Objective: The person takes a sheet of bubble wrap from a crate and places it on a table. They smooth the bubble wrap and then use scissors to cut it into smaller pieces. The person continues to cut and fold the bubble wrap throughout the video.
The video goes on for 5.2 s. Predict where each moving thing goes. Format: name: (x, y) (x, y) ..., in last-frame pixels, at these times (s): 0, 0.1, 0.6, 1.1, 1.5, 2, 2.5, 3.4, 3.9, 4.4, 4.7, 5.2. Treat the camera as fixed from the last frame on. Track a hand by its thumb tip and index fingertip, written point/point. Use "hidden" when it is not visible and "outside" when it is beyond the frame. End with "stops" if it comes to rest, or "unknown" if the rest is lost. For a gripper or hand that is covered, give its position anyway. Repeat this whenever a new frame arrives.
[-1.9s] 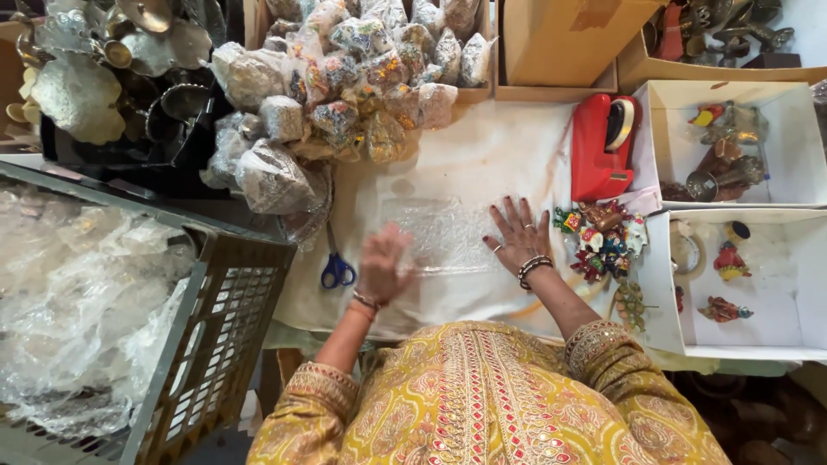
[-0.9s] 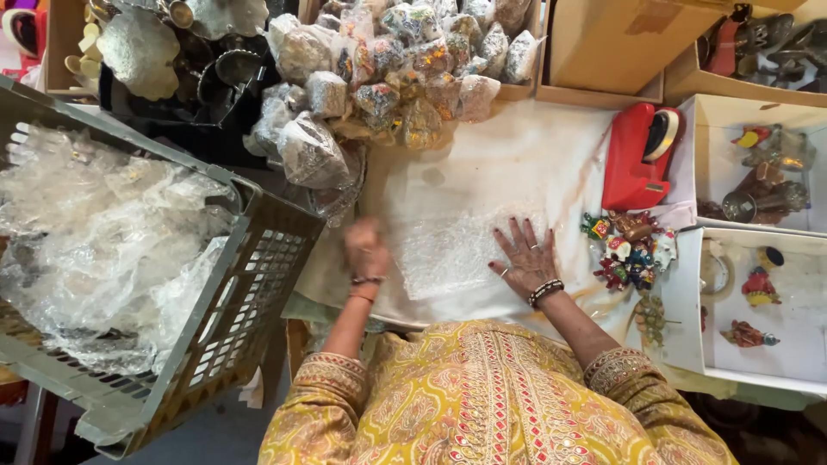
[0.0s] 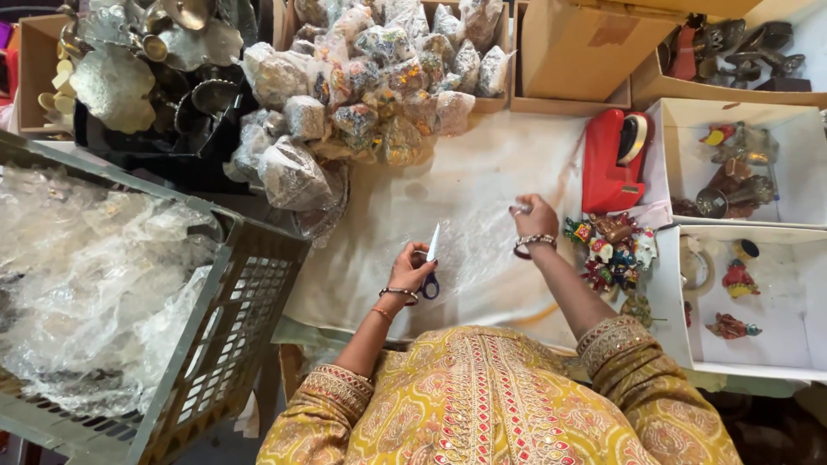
blue-handled scissors: (430, 261) (432, 260) (436, 255) (452, 251) (466, 261) (515, 306) (504, 286) (496, 271) (493, 266) (487, 258) (483, 244) (482, 247)
clear bubble wrap sheet: (476, 243) (477, 239) (475, 239) (477, 234) (477, 234) (465, 236) stops
left hand: (435, 264)/(429, 252) (437, 259)/(431, 247) (438, 255)/(432, 243) (452, 252)/(444, 243) (464, 254)/(455, 246) (471, 279)/(472, 264) (472, 273)/(473, 269) stops
right hand: (509, 210)/(519, 202) (517, 199)/(527, 192) (478, 244)/(484, 222) (473, 261)/(477, 258) (474, 283)/(476, 257) (520, 320)/(511, 315) (512, 298)/(500, 301) (500, 279)/(489, 286) (497, 274)/(487, 280) (489, 267)/(482, 269) (486, 250)/(478, 259) (484, 254)/(477, 257)

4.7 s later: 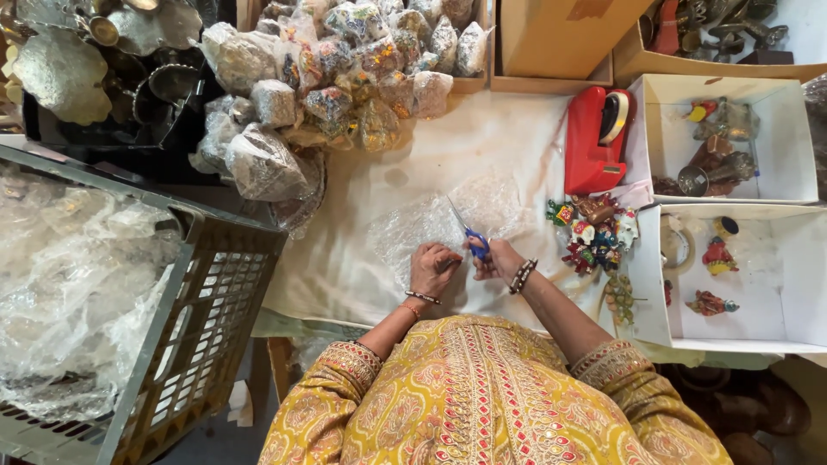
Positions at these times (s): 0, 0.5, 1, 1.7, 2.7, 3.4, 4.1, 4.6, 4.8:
blue-handled scissors: (469, 232) (469, 235) (513, 254) (511, 258) (538, 272) (515, 268) (515, 268) (506, 280) (502, 279)
clear bubble wrap sheet: (446, 222) (448, 224) (444, 222) (465, 217) (496, 213) (438, 209) (442, 199) stops
left hand: (458, 264)/(458, 260) (458, 264)/(458, 260) (439, 264)/(440, 252) (423, 237)/(415, 233) (476, 212)/(462, 190) (439, 238)/(423, 209) (459, 229)/(463, 217) (463, 241)/(469, 231) (466, 243)/(470, 232)
right hand: (473, 239)/(465, 248) (471, 243)/(464, 246) (520, 267)/(504, 269) (516, 269)/(503, 273) (543, 287)/(521, 286) (519, 280)/(503, 282) (518, 279)/(502, 281) (518, 293)/(495, 295) (513, 291)/(491, 296)

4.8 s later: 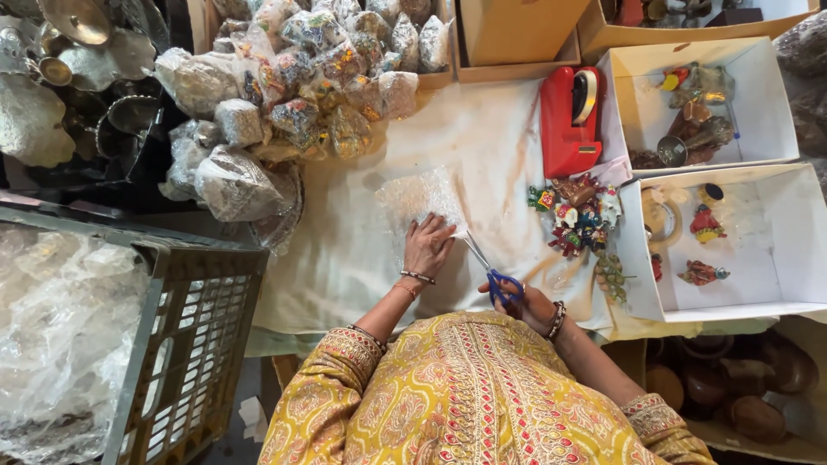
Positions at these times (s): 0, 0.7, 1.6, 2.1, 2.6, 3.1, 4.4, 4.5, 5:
blue-handled scissors: (491, 273) (489, 266) (487, 277) (485, 264) (493, 289) (485, 296) stops
clear bubble wrap sheet: (420, 203) (422, 200) (420, 202) (419, 199) (420, 205) (421, 201) (419, 202) (415, 196) (438, 225)
left hand: (452, 240)/(455, 229) (448, 232)/(448, 228) (443, 229)/(439, 227) (445, 232)/(441, 228) (441, 229)/(437, 227) (444, 233)/(440, 230) (427, 211)/(428, 209) (426, 214)/(427, 205) (392, 217)/(401, 203)
right hand: (503, 283)/(483, 290) (503, 274)/(478, 285) (501, 284)/(482, 293) (497, 270)/(478, 281) (505, 309)/(516, 283) (450, 232)/(453, 222) (443, 228)/(447, 216) (433, 235)/(441, 215) (474, 205)/(472, 194)

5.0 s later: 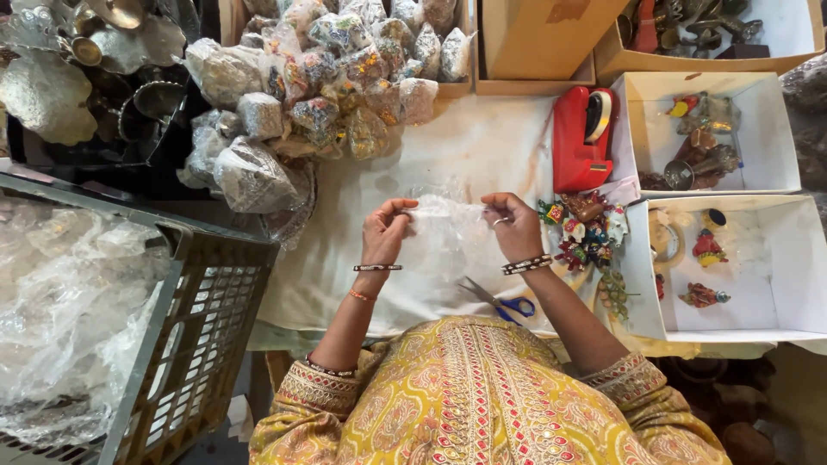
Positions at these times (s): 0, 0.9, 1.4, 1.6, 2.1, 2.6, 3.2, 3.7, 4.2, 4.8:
clear bubble wrap sheet: (450, 229) (462, 245) (417, 238) (416, 235) (421, 234) (416, 241) (427, 241) (428, 207) (427, 211) (470, 208)
small clear bubble wrap piece: hidden (413, 207) (394, 189) stops
left hand: (406, 217)/(415, 205) (422, 226)/(410, 207) (454, 243)/(451, 232) (452, 246)/(452, 236) (453, 255)/(452, 248) (454, 247)/(453, 244) (460, 247)/(457, 245) (447, 232)/(444, 239) stops
right hand: (486, 212)/(484, 201) (495, 214)/(488, 216) (462, 254)/(456, 247) (460, 244)/(469, 233) (448, 241)/(460, 237) (467, 232)/(468, 233) (477, 225)/(477, 227) (467, 244)/(465, 241) (464, 243)/(465, 240) (470, 239)/(467, 247)

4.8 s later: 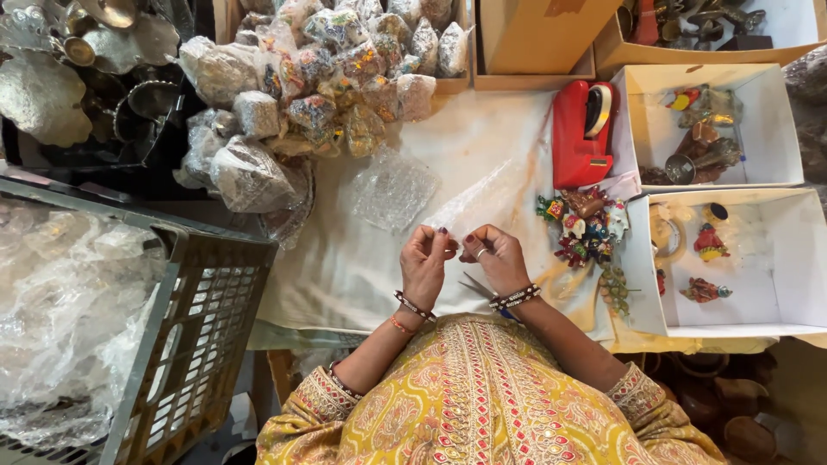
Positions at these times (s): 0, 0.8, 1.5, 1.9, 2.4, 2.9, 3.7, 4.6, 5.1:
clear bubble wrap sheet: (468, 207) (453, 226) (470, 234) (463, 227) (458, 234) (434, 227) (321, 222) (369, 229) (427, 229)
left hand: (444, 231)/(444, 242) (435, 229)/(439, 236) (451, 235)/(459, 245) (442, 234)/(443, 244) (436, 233)/(442, 245) (446, 240)/(449, 250) (360, 219)/(359, 225) (404, 230)/(402, 234) (411, 236)/(422, 234)
right hand: (468, 237)/(465, 246) (477, 236)/(474, 243) (469, 243)/(464, 250) (464, 248)/(460, 255) (468, 248)/(463, 255) (467, 250)/(463, 257) (571, 253)/(572, 249) (638, 286)/(648, 289) (507, 246)/(510, 229)

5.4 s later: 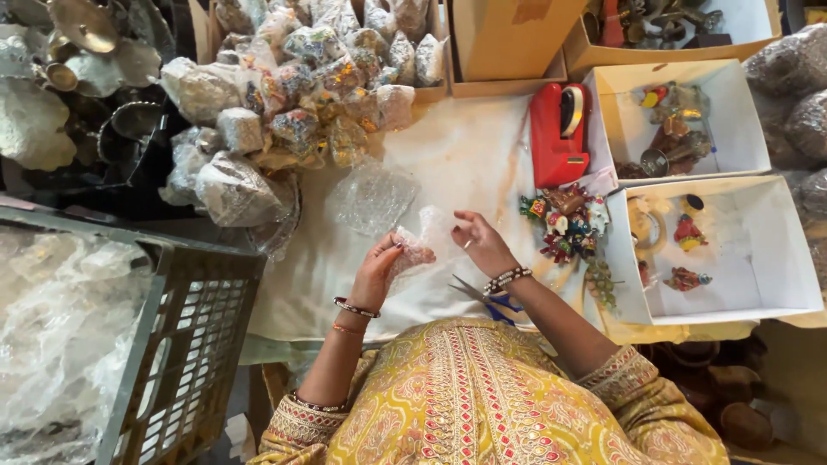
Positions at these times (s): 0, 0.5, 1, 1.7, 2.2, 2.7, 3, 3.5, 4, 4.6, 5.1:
clear bubble wrap sheet: (424, 242) (425, 226) (433, 247) (385, 257) (433, 251) (429, 246) (434, 248) (426, 252) (424, 250) (421, 249) (421, 240)
left hand: (399, 248)/(406, 247) (398, 241)/(352, 200) (403, 241)/(410, 226) (425, 244)/(425, 217) (377, 235)/(376, 223) (417, 257)/(409, 254) (419, 273)/(412, 252) (426, 277)/(392, 238) (413, 265)/(380, 233) (412, 256)/(389, 223) (437, 273)/(429, 238)
right hand: (450, 235)/(454, 216) (463, 232)/(470, 199) (470, 223)/(473, 214) (435, 257)/(428, 248) (467, 226)/(467, 229) (457, 245)/(464, 238) (442, 280)/(443, 255) (435, 242)/(434, 240) (440, 254)/(435, 248) (459, 253)/(455, 242) (441, 275)/(442, 237)

